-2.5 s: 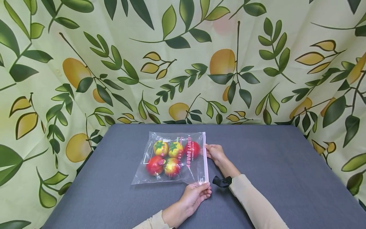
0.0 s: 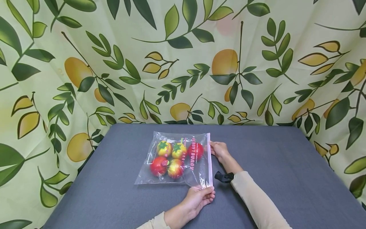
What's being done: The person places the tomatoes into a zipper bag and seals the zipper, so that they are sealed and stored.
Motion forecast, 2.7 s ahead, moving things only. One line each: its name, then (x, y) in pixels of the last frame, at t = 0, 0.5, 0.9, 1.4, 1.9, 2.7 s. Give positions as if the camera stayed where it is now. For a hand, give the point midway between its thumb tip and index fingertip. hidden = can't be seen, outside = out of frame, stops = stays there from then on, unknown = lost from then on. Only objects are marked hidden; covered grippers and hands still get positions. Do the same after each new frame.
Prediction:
left hand: (217, 191) (217, 193) (218, 194) (219, 195) (221, 196) (223, 199)

